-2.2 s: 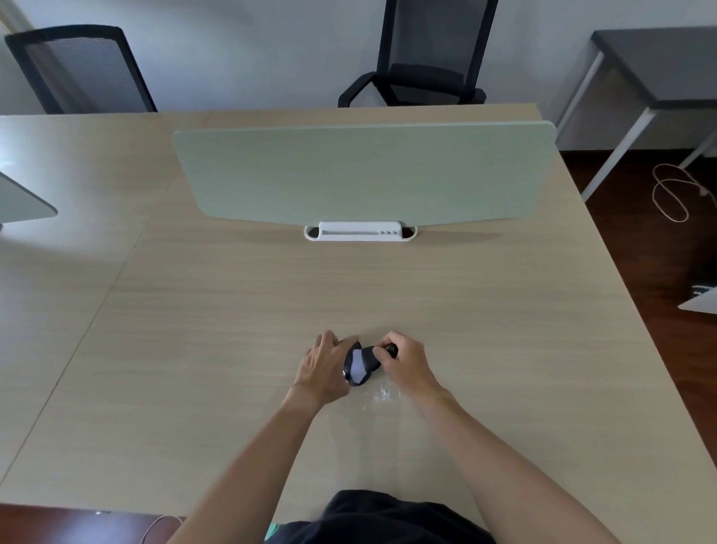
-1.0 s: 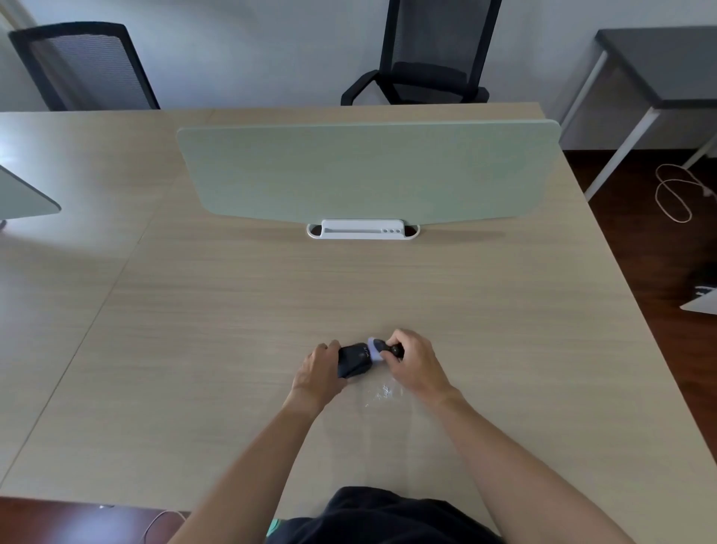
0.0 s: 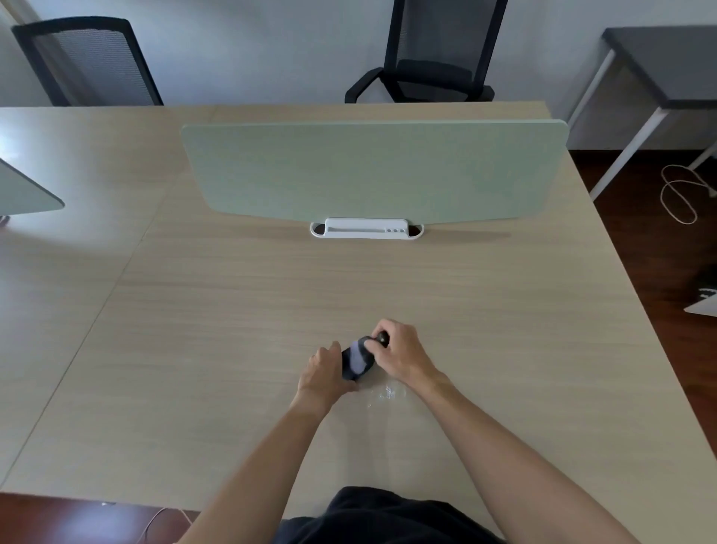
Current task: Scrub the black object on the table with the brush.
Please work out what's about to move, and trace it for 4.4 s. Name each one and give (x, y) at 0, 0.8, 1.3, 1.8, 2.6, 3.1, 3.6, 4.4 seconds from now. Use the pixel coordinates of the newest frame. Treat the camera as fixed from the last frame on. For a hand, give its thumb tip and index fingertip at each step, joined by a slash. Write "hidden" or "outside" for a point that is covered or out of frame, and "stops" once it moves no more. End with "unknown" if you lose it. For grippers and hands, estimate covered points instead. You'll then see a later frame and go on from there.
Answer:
black-handled brush with pale bristles: (367, 349) (364, 349) (365, 357) (373, 362) (374, 371) (383, 360) stops
left hand: (355, 383)/(336, 362) (361, 385)/(334, 340) (351, 396)/(338, 338) (329, 373)/(361, 341) (324, 370)/(343, 353) (328, 371)/(349, 358) (325, 371)/(344, 360) (324, 371)/(344, 361)
right hand: (371, 342)/(378, 346) (369, 342)/(371, 346) (369, 346)/(374, 349) (380, 352)/(385, 357) (382, 373)/(390, 373) (388, 365)/(398, 369) (385, 361)/(397, 365) (385, 355)/(393, 359)

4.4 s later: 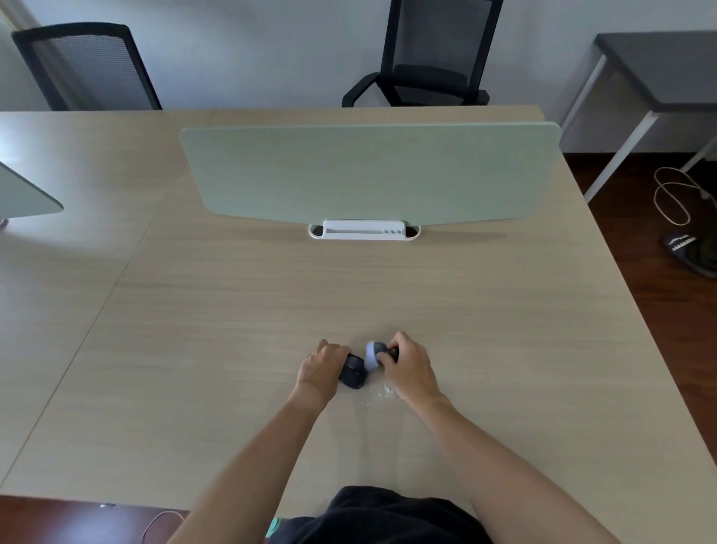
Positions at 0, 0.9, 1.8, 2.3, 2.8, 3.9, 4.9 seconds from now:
black-handled brush with pale bristles: (381, 354) (383, 344) (371, 355) (370, 356) (368, 355) (354, 370) (364, 361)
left hand: (323, 371)/(342, 361) (343, 383)/(331, 363) (348, 392)/(335, 342) (340, 398)/(330, 342) (341, 402)/(325, 346) (332, 402)/(340, 348) (347, 402)/(339, 355)
right hand: (384, 354)/(392, 358) (384, 345)/(393, 347) (375, 353)/(382, 354) (378, 357)/(383, 360) (376, 352)/(381, 358) (361, 360)/(367, 365) (369, 351)/(374, 356)

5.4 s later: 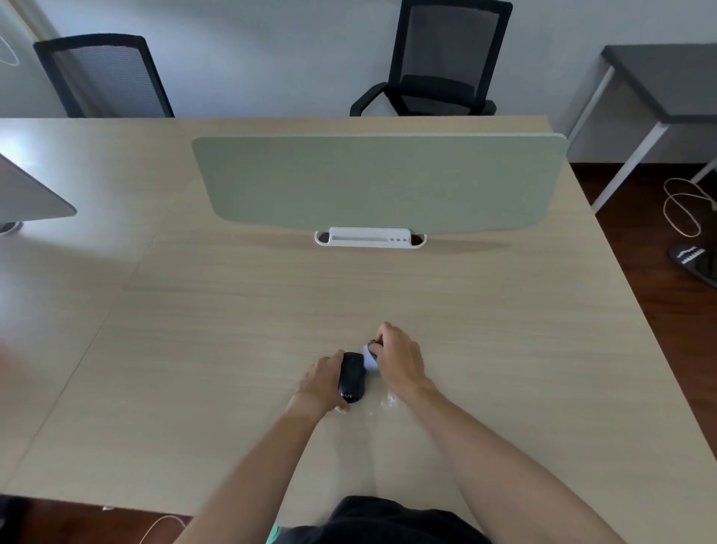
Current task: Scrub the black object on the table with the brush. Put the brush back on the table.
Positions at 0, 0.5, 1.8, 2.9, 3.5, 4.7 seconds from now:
black computer mouse: (352, 377) (352, 372) (353, 377) (355, 373) (357, 379) (371, 369)
black-handled brush with pale bristles: (373, 353) (364, 342) (384, 370) (367, 384) (382, 368) (414, 363)
left hand: (348, 412)/(341, 370) (365, 403)/(342, 384) (345, 406)/(348, 362) (338, 382)/(360, 359) (336, 378)/(352, 363) (356, 388)/(378, 345)
right hand: (380, 342)/(383, 346) (372, 331)/(373, 333) (391, 366)/(395, 371) (369, 380)/(382, 385) (382, 362)/(391, 369) (408, 380)/(418, 387)

